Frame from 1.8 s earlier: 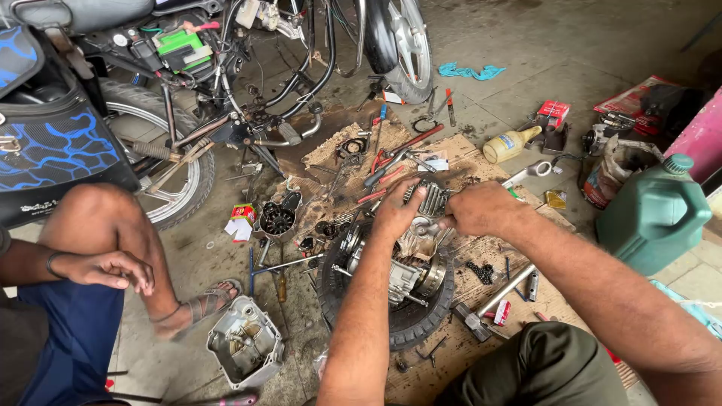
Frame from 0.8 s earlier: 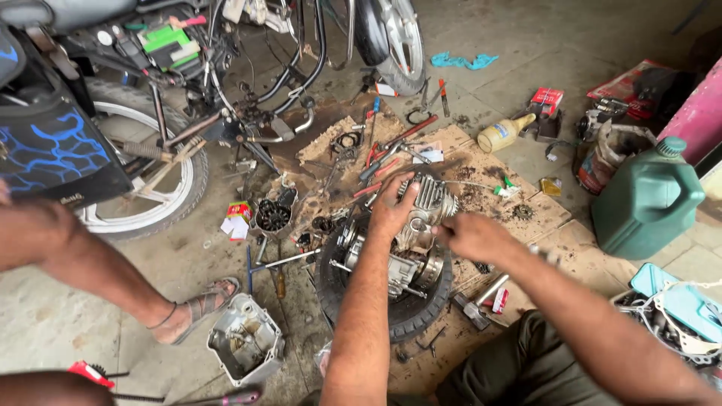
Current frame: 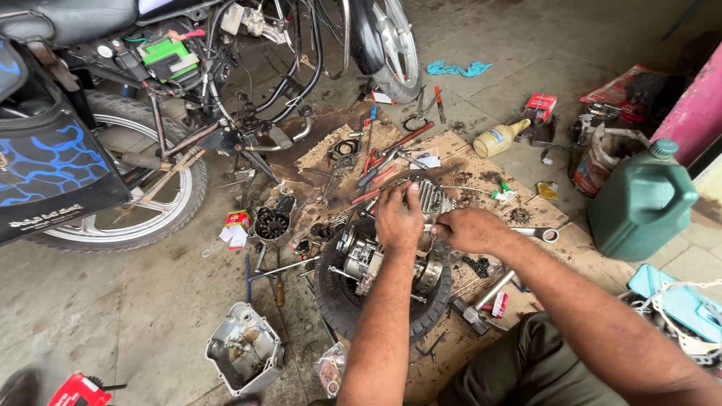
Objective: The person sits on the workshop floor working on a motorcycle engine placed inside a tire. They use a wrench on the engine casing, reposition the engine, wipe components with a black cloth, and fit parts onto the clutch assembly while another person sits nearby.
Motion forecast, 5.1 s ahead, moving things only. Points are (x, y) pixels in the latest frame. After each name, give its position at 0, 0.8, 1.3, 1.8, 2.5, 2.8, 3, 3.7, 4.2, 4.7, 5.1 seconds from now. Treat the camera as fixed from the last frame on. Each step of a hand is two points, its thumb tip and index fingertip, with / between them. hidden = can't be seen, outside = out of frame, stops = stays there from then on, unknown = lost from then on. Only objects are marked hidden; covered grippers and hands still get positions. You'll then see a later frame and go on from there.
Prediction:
silver ring wrench: (496, 231) (486, 245) (481, 254) (479, 259) (466, 270) (454, 279) (488, 214) (458, 193) (468, 190) (465, 206) (467, 201)
left hand: (416, 185)/(408, 186) (406, 189)/(404, 183) (407, 192)/(405, 186) (405, 192)/(403, 185) (401, 193)/(399, 188) (387, 194)/(395, 185) (393, 195)/(393, 186) (400, 199)/(393, 192) stops
right hand: (434, 233)/(446, 232) (590, 130)/(566, 169) (622, 154)/(569, 195) (649, 163)/(599, 193) (485, 248)/(479, 248) (428, 254)/(423, 225) (466, 200)/(462, 189) (427, 192)/(415, 188) (430, 182)/(426, 180) (431, 196)/(420, 191) (431, 198)/(419, 190)

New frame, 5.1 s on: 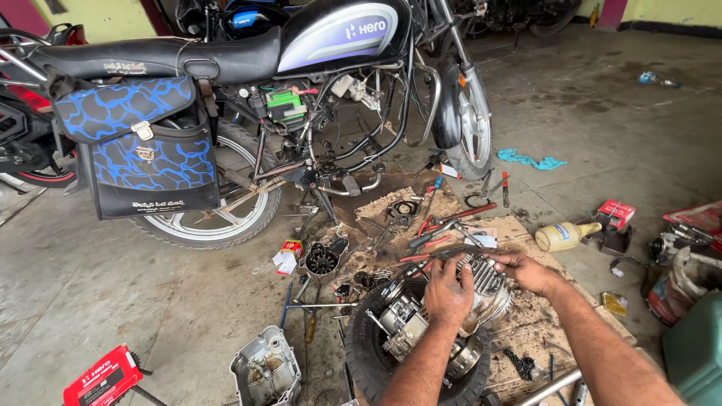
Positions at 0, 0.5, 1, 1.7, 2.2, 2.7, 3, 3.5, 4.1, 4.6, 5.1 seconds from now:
silver ring wrench: (530, 282) (533, 274) (535, 280) (536, 279) (535, 287) (534, 283) (536, 295) (540, 287) (535, 287) (538, 275) (537, 286)
right hand: (493, 270)/(481, 258) (496, 256)/(494, 255) (495, 267)/(485, 258) (496, 262)/(493, 257) (495, 271)/(486, 267) (496, 268)/(491, 262) (497, 270)/(494, 268) (499, 269)/(491, 262) (499, 269)/(491, 260) (501, 256)/(502, 258) (497, 266)/(493, 266)

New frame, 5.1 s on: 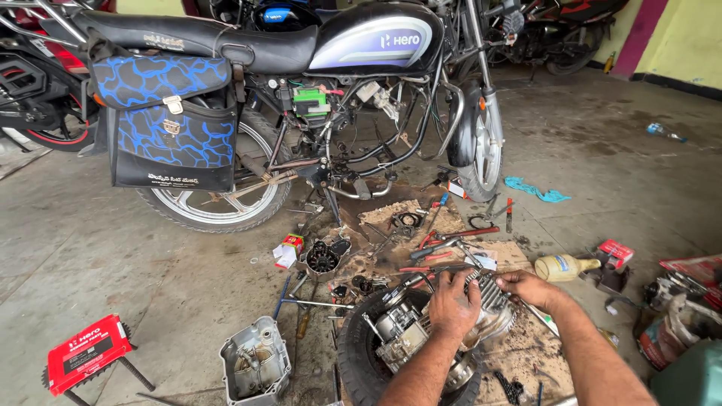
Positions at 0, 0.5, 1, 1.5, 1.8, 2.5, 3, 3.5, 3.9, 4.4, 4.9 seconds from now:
silver ring wrench: (532, 307) (533, 309) (535, 312) (535, 315) (536, 314) (526, 316) (531, 316) (534, 321) (535, 322) (532, 316) (533, 314)
right hand: (496, 282)/(491, 282) (494, 280)/(494, 281) (500, 279)/(509, 285) (506, 283)/(514, 289) (503, 282)/(514, 296) (497, 283)/(489, 279) (502, 280)/(493, 282) (505, 280)/(511, 288) (505, 283)/(510, 287) (499, 281)/(501, 287) (500, 281)/(507, 284)

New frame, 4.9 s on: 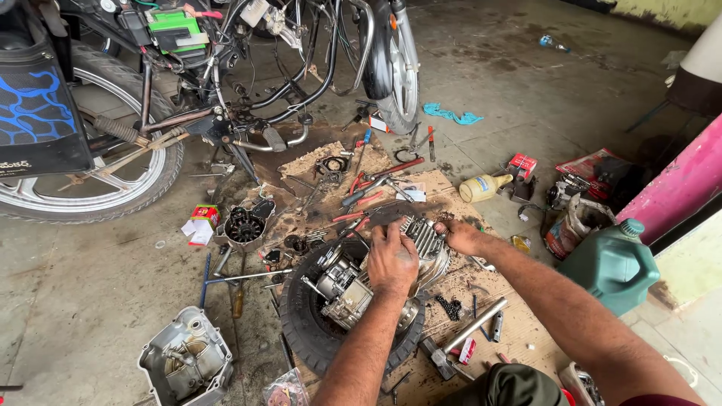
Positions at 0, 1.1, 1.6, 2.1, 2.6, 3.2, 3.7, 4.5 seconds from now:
silver ring wrench: (467, 253) (515, 298) (517, 357) (515, 341) (533, 353) stops
motorcycle engine: (386, 276) (388, 284) (383, 283) (384, 287) (394, 282) (354, 337) (330, 354) (319, 366)
left hand: (403, 235)/(398, 220) (397, 238)/(399, 221) (394, 237)/(392, 224) (434, 238)/(388, 205) (444, 255)/(417, 224) (352, 405)/(322, 379) outside outside
right hand: (434, 223)/(441, 224) (496, 259)/(496, 273) (508, 348)/(511, 347) (494, 310)/(505, 306) (458, 262)/(439, 249) (407, 307)/(405, 292) (374, 270)/(369, 266) (359, 278)/(346, 282)

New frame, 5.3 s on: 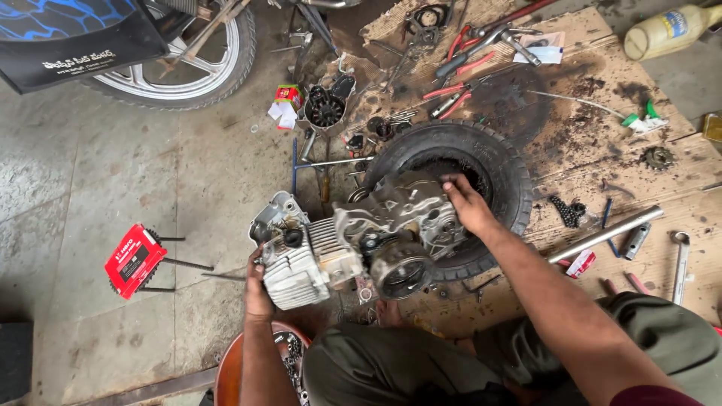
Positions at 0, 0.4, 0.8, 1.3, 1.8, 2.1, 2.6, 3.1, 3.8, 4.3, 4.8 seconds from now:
motorcycle engine: (363, 246) (368, 236) (379, 239) (416, 193) (407, 204) (406, 222) (399, 247) stops
black cloth: hidden hidden hidden hidden hidden hidden outside outside outside (328, 392) outside
left hand: (260, 266)/(264, 245) (257, 268)/(260, 242) (243, 268)/(262, 249) (269, 224)/(279, 204) (291, 218)/(299, 210) (298, 218)/(305, 211) (292, 245)/(285, 235) (390, 351)/(382, 327) outside outside (394, 379)/(388, 357)
right hand: (446, 182)/(443, 178) (461, 182)/(437, 182) (475, 179)/(445, 186) (568, 160)/(514, 159) (501, 163)/(498, 172) (518, 165)/(519, 169) (538, 248)/(540, 242) (589, 370)/(578, 350) (588, 308)/(595, 283) (587, 304)/(597, 293) (562, 293)/(571, 284)

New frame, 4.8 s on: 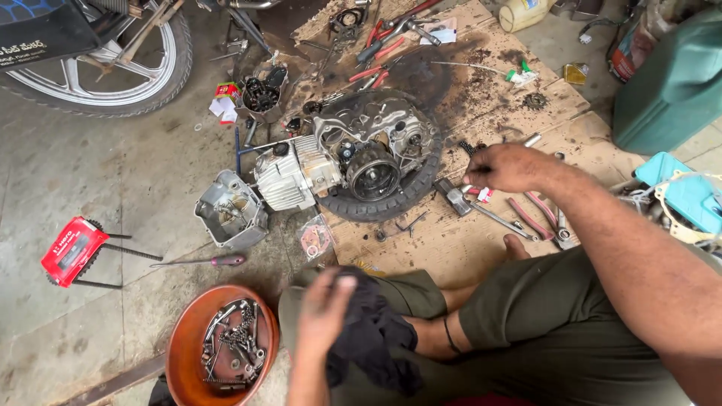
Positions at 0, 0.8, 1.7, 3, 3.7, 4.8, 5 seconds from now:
black cloth: (370, 333) (360, 278) hidden (343, 314) (343, 314) (386, 257) (397, 266)
small metal clutch part: hidden (377, 188) (419, 234) (413, 228) (417, 236) hidden hidden
left hand: (345, 281)/(339, 270) (352, 252)/(343, 246) unknown
right hand: (465, 180)/(473, 180) (385, 206)/(383, 196) (415, 229)/(417, 228) (421, 230)/(420, 224) (426, 238)/(421, 231) (409, 275)/(410, 267) (411, 264)/(411, 257)

